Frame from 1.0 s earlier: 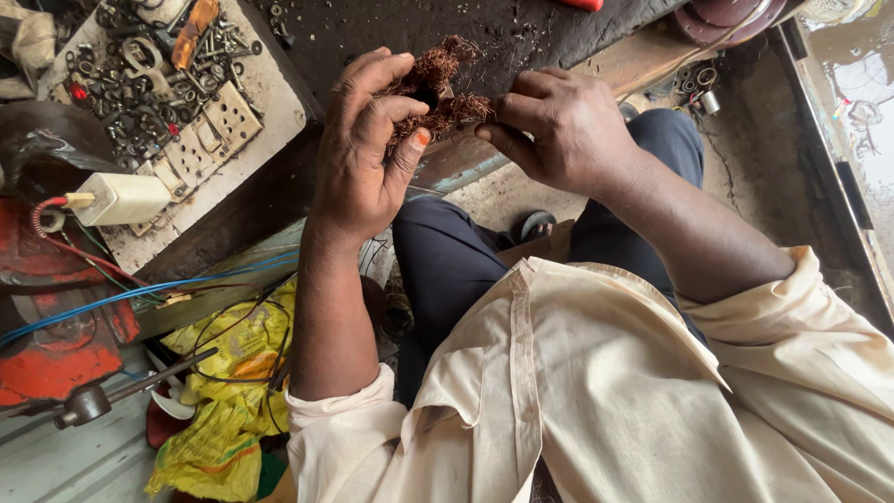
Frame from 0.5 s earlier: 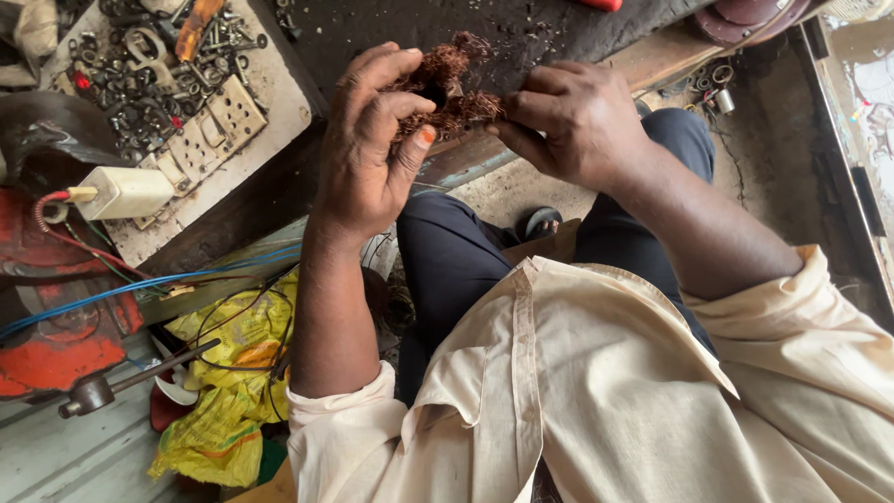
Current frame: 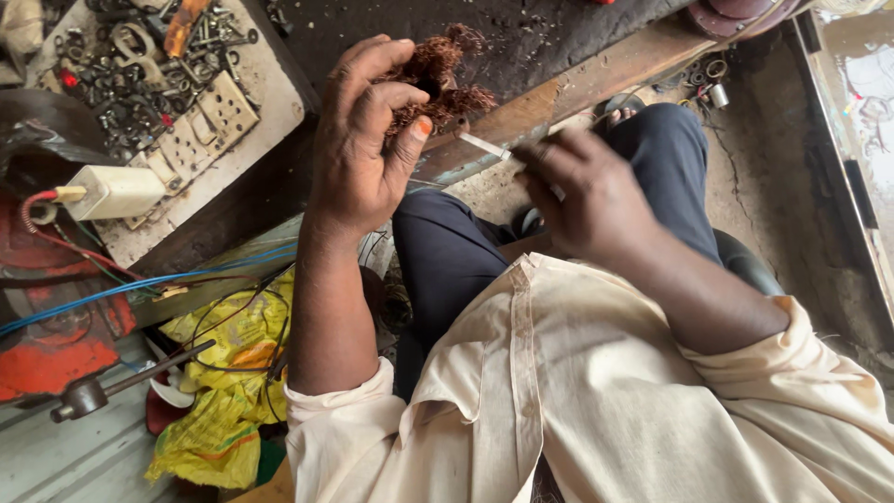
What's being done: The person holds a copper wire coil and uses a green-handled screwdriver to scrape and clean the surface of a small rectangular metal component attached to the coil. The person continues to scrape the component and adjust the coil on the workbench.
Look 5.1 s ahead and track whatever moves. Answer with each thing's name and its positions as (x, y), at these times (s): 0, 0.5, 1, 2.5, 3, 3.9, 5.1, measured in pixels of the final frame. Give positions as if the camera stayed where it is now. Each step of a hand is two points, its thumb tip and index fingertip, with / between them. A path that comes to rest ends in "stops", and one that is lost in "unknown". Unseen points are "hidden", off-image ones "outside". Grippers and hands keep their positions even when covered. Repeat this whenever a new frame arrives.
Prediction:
green-handled screwdriver: (520, 161) (498, 173) (481, 163) (487, 145) (524, 162) (504, 141) hidden
right hand: (519, 181)/(517, 152) (490, 188)/(487, 152) (471, 176)/(468, 143) (478, 153)/(484, 142) (513, 171)/(522, 154) (496, 153)/(494, 130) (486, 113)/(501, 90)

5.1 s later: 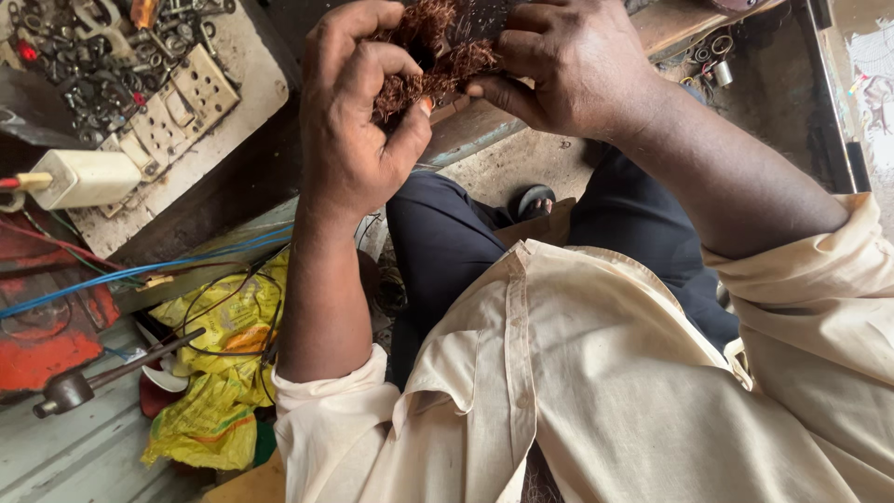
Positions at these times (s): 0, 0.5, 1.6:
copper wire coil on a metal core: (429, 57) (431, 52) (424, 39)
left hand: (422, 102)/(408, 84) (451, 90)/(412, 80) (422, 56)/(406, 68)
right hand: (479, 91)/(496, 65) (482, 88)/(497, 63) (457, 86)/(491, 60)

